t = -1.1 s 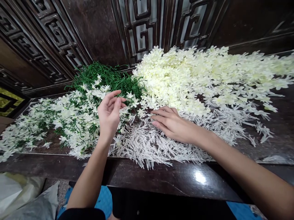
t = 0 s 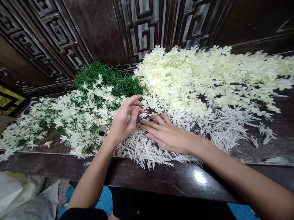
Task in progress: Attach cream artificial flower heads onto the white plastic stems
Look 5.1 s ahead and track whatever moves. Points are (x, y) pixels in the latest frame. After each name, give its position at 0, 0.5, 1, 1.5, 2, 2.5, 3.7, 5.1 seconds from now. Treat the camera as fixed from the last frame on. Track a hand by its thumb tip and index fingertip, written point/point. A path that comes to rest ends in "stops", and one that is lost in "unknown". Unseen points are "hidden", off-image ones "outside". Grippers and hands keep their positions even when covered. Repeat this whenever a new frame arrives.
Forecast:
small green plastic stem: hidden (150, 117) (149, 116) (149, 114) (148, 112) (154, 111) (152, 113) (153, 114)
cream flower head: hidden hidden hidden hidden hidden (162, 108) (154, 114) (156, 115)
left hand: (138, 109)/(142, 97) (142, 120)/(149, 117) unknown
right hand: (146, 137)/(139, 126) (158, 121)/(152, 120) (158, 119)/(154, 115) (171, 104)/(163, 101) (171, 112)/(160, 113) (163, 113)/(162, 107) (165, 113)/(162, 114) (161, 117)/(161, 114)

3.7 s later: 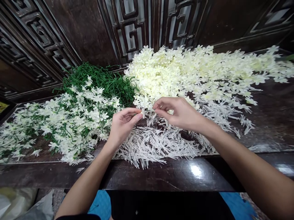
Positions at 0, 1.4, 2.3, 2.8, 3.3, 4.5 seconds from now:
cream flower head: (144, 114) (146, 114) (146, 116) (151, 110) (152, 111) (149, 116)
left hand: (143, 116)/(143, 112) (144, 118)/(146, 113) (144, 118)/(145, 114) (142, 114)/(142, 113) (145, 118)/(148, 113) (146, 119)/(148, 122)
right hand: (154, 113)/(152, 113) (151, 117)/(150, 114) (145, 125)/(143, 116) (149, 114)/(151, 114) (151, 113)/(152, 114) (150, 118)/(150, 124)

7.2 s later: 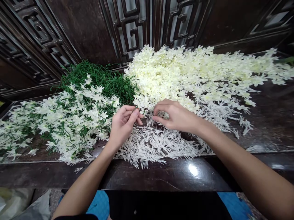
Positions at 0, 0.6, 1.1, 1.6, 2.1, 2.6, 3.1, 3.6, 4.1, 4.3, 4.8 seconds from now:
small green plastic stem: (139, 111) (140, 111) (139, 109) (141, 109) (142, 111) (145, 113) hidden hidden hidden hidden hidden
left hand: (140, 111)/(139, 111) (139, 112)/(141, 110) (139, 112)/(140, 108) (140, 113)/(142, 109) (142, 114)/(144, 110) (146, 119)/(148, 113) (143, 116)/(141, 117) (142, 114)/(138, 113) (143, 114)/(142, 111) stops
right hand: (152, 119)/(153, 118) (156, 116)/(152, 117) (159, 108)/(154, 108) (157, 115)/(148, 113) (152, 119)/(146, 114) (151, 116)/(143, 112) (148, 117)/(145, 117) (150, 126)/(146, 128) (150, 127)/(146, 127) (150, 126)/(146, 127) (151, 116)/(149, 116)

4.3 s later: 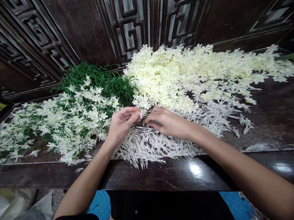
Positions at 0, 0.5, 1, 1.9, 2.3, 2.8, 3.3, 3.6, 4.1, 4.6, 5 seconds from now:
cream flower head: (142, 114) (143, 114) (145, 116) (144, 115) (144, 115) (145, 113) (144, 114) (145, 115) (145, 114) (145, 114) (153, 103)
left hand: (141, 114)/(141, 112) (142, 114)/(142, 112) (145, 118)/(146, 115) (144, 117)/(144, 115) (144, 117)/(145, 115) (144, 118)/(146, 113) (144, 119)/(146, 113) (144, 119)/(146, 114) (143, 116)/(145, 113) stops
right hand: (149, 126)/(146, 127) (149, 116)/(147, 116) (146, 118)/(148, 116) (149, 117)/(150, 116) (150, 118)/(149, 117) (148, 117)/(150, 116) (147, 118)/(149, 115) (147, 118)/(151, 116) (147, 116)/(153, 115) (142, 123)/(139, 109) (152, 106)/(153, 105)

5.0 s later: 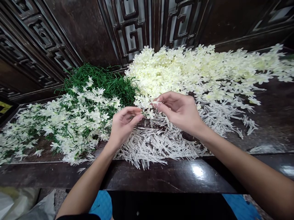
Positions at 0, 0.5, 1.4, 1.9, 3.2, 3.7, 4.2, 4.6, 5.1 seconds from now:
small green plastic stem: (144, 114) (138, 111) (145, 113) (144, 113) (146, 117) (147, 118) stops
cream flower head: (155, 104) (153, 109) (153, 110) (152, 111) (149, 116) (150, 118) stops
left hand: (143, 116)/(142, 112) (135, 110)/(133, 109) (144, 117)/(145, 117) (141, 115)/(144, 115) (146, 119)/(149, 126) (146, 120)/(148, 127) (144, 121)/(150, 125) (145, 120)/(150, 124) (143, 121)/(151, 121)
right hand: (154, 106)/(154, 105) (149, 114)/(153, 113) (149, 114)/(152, 112) (149, 116)/(151, 117) (152, 120)/(149, 124) (153, 121)/(148, 125) (151, 124)/(149, 126) (149, 124)/(148, 125) (148, 124)/(150, 126)

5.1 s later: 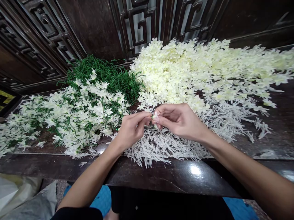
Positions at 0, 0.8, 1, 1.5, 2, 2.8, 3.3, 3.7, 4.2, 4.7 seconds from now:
small green plastic stem: (152, 117) (151, 115) (152, 115) (151, 115) (152, 112) hidden hidden hidden (151, 110) (151, 113)
cream flower head: (156, 117) (155, 114) (155, 113) (156, 113) (155, 112) (153, 111) (153, 113) (153, 113) (156, 110) (156, 112)
left hand: (148, 118)/(157, 119) (149, 117)/(155, 119) (150, 117)/(156, 119) (150, 115)/(155, 120) (152, 114)/(152, 114) (152, 114)/(154, 112) (153, 115)/(153, 115) (153, 115)/(153, 116) (148, 112)/(152, 111) (147, 112)/(151, 110)
right hand: (154, 122)/(155, 124) (154, 120)/(154, 121) (154, 119)/(155, 123) (154, 123)/(154, 116) (156, 114)/(155, 113) (157, 115)/(155, 117) (156, 115)/(155, 118) (153, 120)/(148, 105) (157, 113)/(156, 115) (156, 114)/(154, 118)

